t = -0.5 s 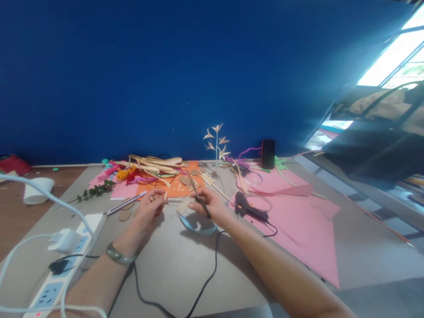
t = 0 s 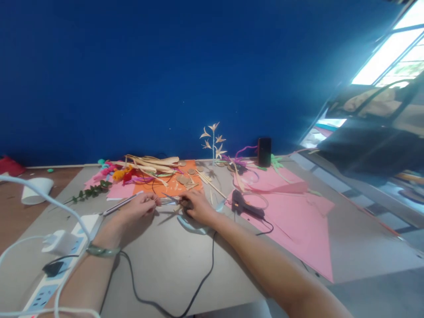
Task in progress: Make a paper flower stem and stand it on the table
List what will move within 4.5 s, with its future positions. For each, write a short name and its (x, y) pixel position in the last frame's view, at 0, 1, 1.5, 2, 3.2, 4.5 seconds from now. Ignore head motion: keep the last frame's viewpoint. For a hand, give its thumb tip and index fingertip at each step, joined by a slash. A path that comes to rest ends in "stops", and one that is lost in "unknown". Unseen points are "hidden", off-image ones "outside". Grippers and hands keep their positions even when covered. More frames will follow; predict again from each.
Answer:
black-handled scissors: (180, 203) (192, 196) (194, 195) (192, 197) (192, 196) (181, 210)
beige husk piece: (160, 206) (179, 203) (181, 207) (181, 206) (172, 204) (168, 202)
left hand: (155, 208)/(160, 205) (178, 208)/(177, 205) (183, 214)/(178, 213) (182, 208)/(180, 214) (177, 206)/(174, 204) (170, 199)/(167, 202)
right hand: (189, 209)/(179, 199) (182, 205)/(186, 196) (183, 204)/(187, 194) (181, 208)/(185, 197) (183, 205)/(186, 195) (173, 223)/(179, 215)

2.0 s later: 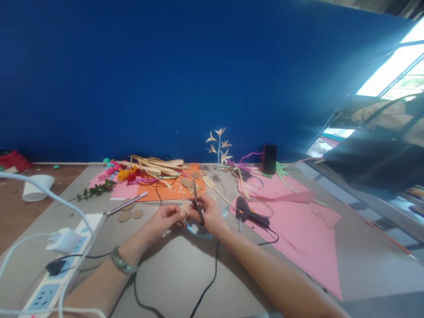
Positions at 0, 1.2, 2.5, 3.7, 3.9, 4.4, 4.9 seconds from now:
black-handled scissors: (197, 201) (198, 201) (186, 215) (196, 205) (195, 204) (197, 204) (202, 202)
beige husk piece: (185, 210) (177, 208) (173, 206) (181, 209) stops
left hand: (187, 213)/(184, 219) (182, 210)/(178, 208) (175, 202)/(171, 206) (181, 207)/(178, 207) (182, 209)/(178, 209) (180, 208)/(178, 207) (182, 210)/(176, 201)
right hand: (186, 213)/(190, 201) (188, 209)/(190, 199) (177, 228)/(183, 220) (184, 213)/(189, 205) (184, 214)/(189, 205) (186, 211)/(191, 203) (189, 206)/(195, 198)

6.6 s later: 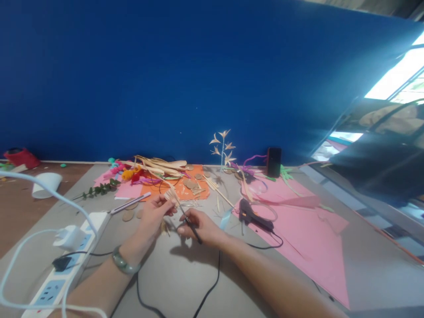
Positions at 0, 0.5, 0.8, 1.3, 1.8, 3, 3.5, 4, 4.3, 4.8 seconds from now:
left hand: (176, 200)/(171, 204) (178, 203)/(173, 206) (179, 203)/(172, 207) (179, 202)/(172, 206) (182, 207)/(177, 209) (181, 207)/(177, 210) (181, 206)/(178, 210) (175, 199)/(171, 201) stops

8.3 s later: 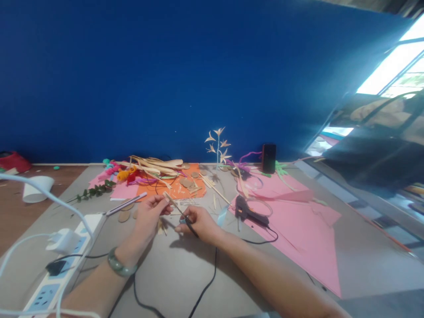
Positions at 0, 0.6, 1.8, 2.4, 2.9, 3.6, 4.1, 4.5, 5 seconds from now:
black-handled scissors: (184, 216) (184, 217) (189, 215) (197, 196) (196, 197) (187, 207) (177, 201) (181, 199) (176, 201)
beige husk piece: (167, 199) (170, 202) (171, 205) (177, 210) hidden hidden hidden hidden hidden
left hand: (170, 199)/(167, 200) (173, 202)/(170, 204) (172, 204)/(166, 208) (175, 213)/(178, 212) (174, 214)/(174, 217) (167, 212)/(166, 213) (172, 214)/(171, 217) (165, 210)/(164, 213) (159, 207)/(160, 210)
right hand: (175, 233)/(184, 221) (175, 234)/(184, 220) (179, 224)/(188, 216) (203, 204)/(198, 198) (205, 205)/(198, 200) (186, 216)/(183, 208) (183, 208)/(180, 203) stops

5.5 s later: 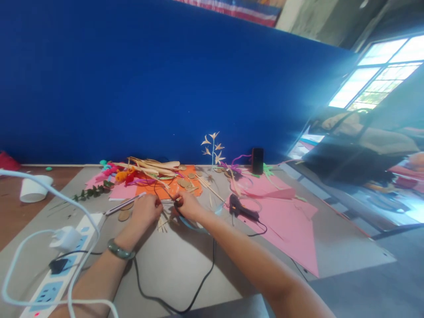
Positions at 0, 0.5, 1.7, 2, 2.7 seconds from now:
black-handled scissors: (174, 200) (187, 210) (197, 171) (193, 180) (191, 195)
small beige husk strip: hidden hidden (195, 180) (184, 197) (180, 204)
left hand: (159, 204)/(159, 207) (165, 216)/(170, 215) (170, 211)/(170, 212) (178, 202)/(177, 202) (178, 201)/(176, 207)
right hand: (177, 210)/(174, 200) (195, 216)/(189, 209) (198, 177)/(198, 173) (185, 185)/(191, 179) (180, 204)/(186, 196)

